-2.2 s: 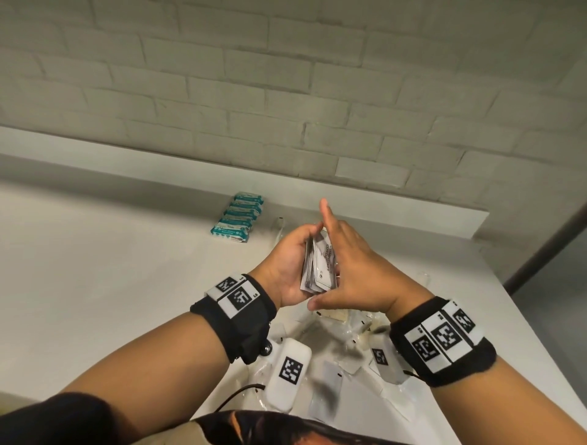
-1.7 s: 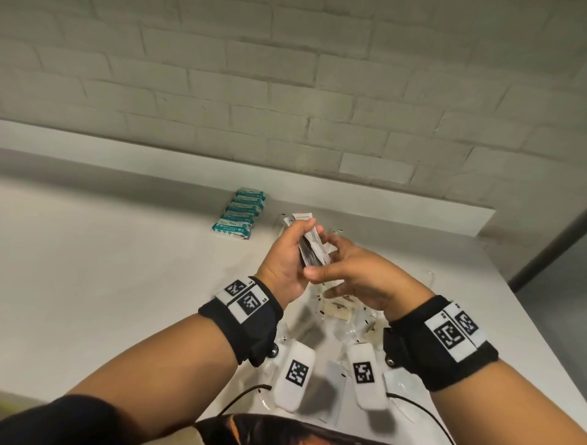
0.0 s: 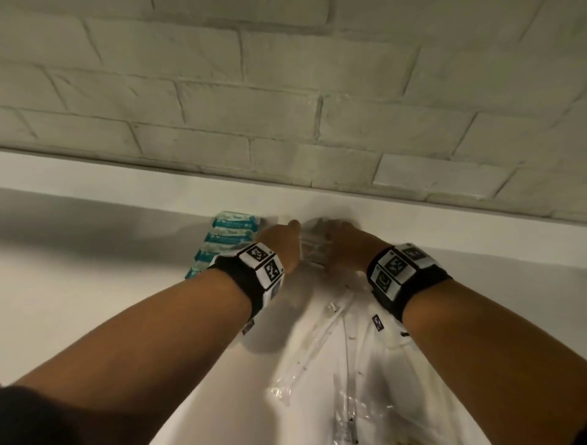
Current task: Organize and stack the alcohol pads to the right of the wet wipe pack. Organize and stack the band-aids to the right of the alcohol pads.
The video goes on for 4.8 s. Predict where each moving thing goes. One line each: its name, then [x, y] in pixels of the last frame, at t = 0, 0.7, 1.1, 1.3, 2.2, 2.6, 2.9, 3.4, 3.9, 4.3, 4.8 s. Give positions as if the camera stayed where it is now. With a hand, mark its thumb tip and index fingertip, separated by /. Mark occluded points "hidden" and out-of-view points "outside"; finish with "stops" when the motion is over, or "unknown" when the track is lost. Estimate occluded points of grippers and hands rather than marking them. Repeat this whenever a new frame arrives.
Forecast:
stack of alcohol pads: [312, 248] [311, 232] stops
left hand: [289, 243]/[292, 232] [287, 226]/[289, 219] [282, 218]/[283, 220] [285, 221]/[284, 222] [319, 417]/[318, 383] outside outside outside outside outside outside
right hand: [324, 269]/[330, 236] [322, 242]/[313, 218] [346, 238]/[343, 234] [336, 236]/[332, 239] [456, 426]/[439, 390] outside outside outside outside outside outside

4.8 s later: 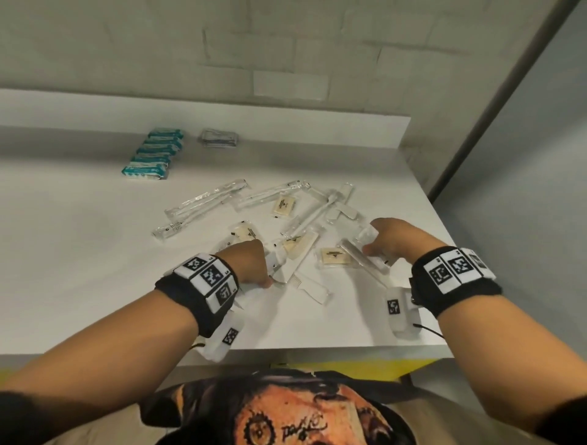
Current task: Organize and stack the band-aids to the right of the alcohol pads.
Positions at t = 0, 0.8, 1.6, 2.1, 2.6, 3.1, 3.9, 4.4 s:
bunch of white band-aids: [273, 260] [211, 211] [187, 216] [183, 200] [178, 169] [193, 168] [200, 155] [207, 161]
left hand: [270, 282]/[257, 255] [223, 215]/[224, 214] [194, 222]/[201, 220] [186, 179]/[204, 177] [190, 166]/[194, 161] [199, 152]/[215, 152] [208, 163]/[216, 155] [213, 168]/[225, 164]
right hand: [364, 249]/[373, 231] [335, 228]/[338, 222] [248, 248]/[229, 237] [220, 174]/[218, 173] [223, 145]/[225, 151] [207, 162]/[197, 145] [221, 170]/[211, 171] [224, 160]/[231, 141]

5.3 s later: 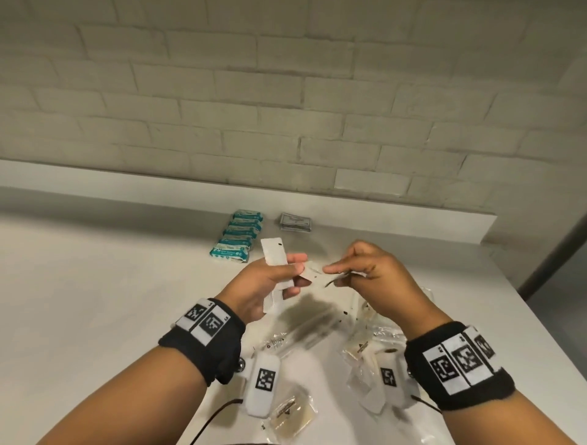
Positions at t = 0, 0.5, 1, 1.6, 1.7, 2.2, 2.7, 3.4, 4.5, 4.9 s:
bunch of white band-aids: [275, 266] [286, 269] [304, 278] [326, 271] [333, 271] [341, 267] [342, 260] [300, 277] [280, 260] [294, 246]
left hand: [302, 263]/[307, 257] [304, 267]/[310, 257] [306, 258]/[322, 269] [282, 241]/[302, 251] [283, 260]/[296, 249] [300, 268]/[299, 255] [312, 270]/[310, 263] [316, 265]/[322, 257] [285, 239]/[293, 245] [294, 247]/[296, 225]
right hand: [339, 278]/[326, 267] [320, 274]/[323, 249] [331, 261]/[326, 252] [324, 288]/[326, 276] [331, 288]/[333, 283] [334, 268]/[330, 261] [333, 262]/[334, 250] [296, 330]/[305, 224] [283, 267]/[281, 270] [294, 250]/[296, 250]

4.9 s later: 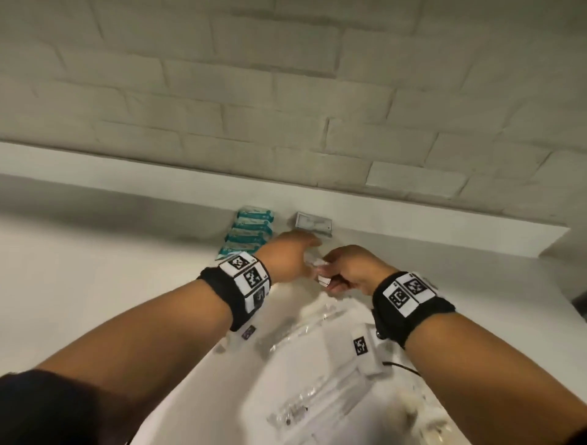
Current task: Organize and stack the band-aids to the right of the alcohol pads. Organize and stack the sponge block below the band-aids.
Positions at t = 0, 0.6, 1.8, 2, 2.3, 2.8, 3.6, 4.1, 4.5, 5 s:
bunch of white band-aids: [318, 269] [315, 249] stops
wrapped beige sponge block: outside outside outside outside outside [437, 389] [432, 377] [429, 371] [444, 391] [463, 419]
wrapped beige sponge block: hidden hidden [407, 416] [398, 415] [401, 428] outside outside outside outside [544, 394]
left hand: [318, 271]/[319, 238] [310, 261]/[307, 250] [337, 412]/[327, 403] outside outside [442, 410]/[420, 367] [442, 383]/[412, 349] [430, 400]/[410, 374] [442, 437]/[422, 404] [457, 441]/[435, 412]
right hand: [317, 275]/[319, 274] [321, 268]/[321, 250] [424, 366]/[410, 357] [415, 442]/[386, 399] outside/[412, 419] outside outside outside/[502, 440] outside/[495, 440] [536, 400]/[531, 386]

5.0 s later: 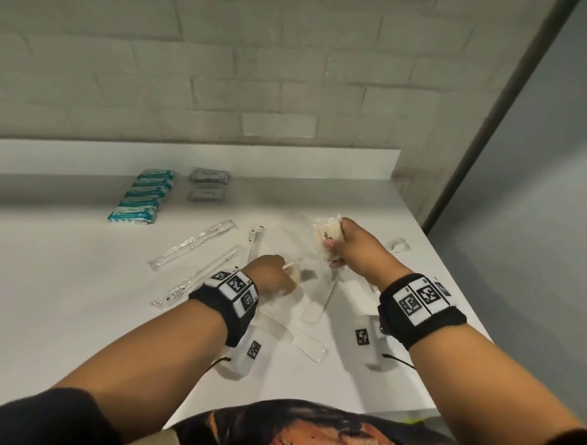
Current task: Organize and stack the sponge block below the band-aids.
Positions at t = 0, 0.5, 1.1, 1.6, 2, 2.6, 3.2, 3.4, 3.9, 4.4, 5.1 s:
wrapped beige sponge block: [293, 270] [253, 244] [153, 233] [104, 227] [97, 242] [17, 247] [56, 246] [37, 239] [24, 247] [21, 259] [35, 254]
wrapped beige sponge block: [329, 235] [266, 242] [181, 226] [122, 241] [104, 268] [84, 315] [84, 315] [84, 315] [84, 315] hidden hidden
wrapped beige sponge block: hidden hidden hidden hidden hidden [28, 248] [63, 255] [67, 244] [98, 272] [89, 313] [89, 313]
wrapped beige sponge block: hidden hidden hidden hidden hidden hidden hidden hidden hidden [33, 256] [62, 250]
left hand: [292, 286]/[284, 277] [237, 205]/[278, 213] [163, 219]/[188, 234] [126, 244]/[130, 234] [107, 264]/[110, 248] [46, 251]/[57, 247] [66, 252]/[90, 251] [71, 248]/[57, 240] [32, 242]/[52, 241] [44, 261]/[54, 257] [65, 264]/[53, 256]
right hand: [325, 240]/[327, 235] [260, 245]/[271, 224] [190, 235]/[199, 237] [147, 235]/[138, 231] [117, 248]/[120, 249] [105, 275]/[108, 277] [84, 251]/[70, 241] [93, 220]/[94, 232] [115, 250]/[110, 250] [69, 267]/[77, 272] [79, 255]/[85, 259]

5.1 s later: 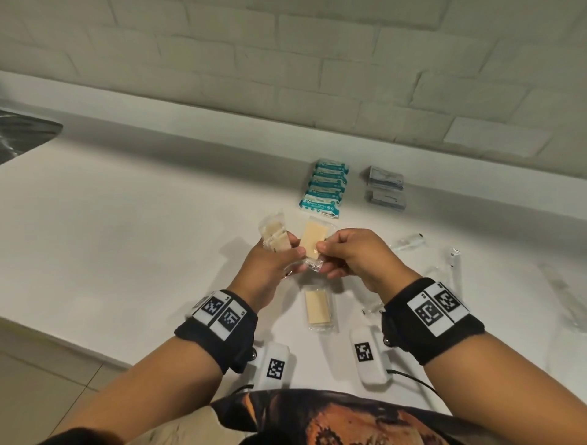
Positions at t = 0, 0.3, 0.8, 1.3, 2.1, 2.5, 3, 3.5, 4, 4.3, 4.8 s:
wrapped beige sponge block: [274, 234] [275, 235] [268, 233] [270, 241] [282, 239] [274, 248] [312, 253] [328, 251] [336, 264] [326, 308] [318, 286]
wrapped beige sponge block: [315, 241] [313, 246] [334, 278] [322, 307] [322, 307] hidden hidden hidden hidden hidden hidden
wrapped beige sponge block: hidden hidden [285, 251] [302, 248] [316, 259] [328, 301] [327, 310] [327, 310] [327, 310] hidden hidden
left hand: [303, 252]/[297, 243] [301, 252]/[294, 243] [285, 249]/[293, 235] [299, 247]/[303, 244] [306, 255]/[299, 241] [261, 216]/[293, 231] [305, 251]/[304, 234] [315, 246]/[309, 251] [312, 246]/[307, 253] [321, 302]/[312, 313] [318, 302]/[307, 286]
right hand: [318, 247]/[321, 252] [318, 254]/[324, 241] [330, 250]/[333, 258] [310, 242]/[317, 240] [318, 243]/[319, 241] [318, 273]/[320, 275] [318, 238]/[319, 239] [315, 251]/[317, 239] [332, 242]/[336, 247] [329, 284]/[344, 286] [315, 309]/[326, 298]

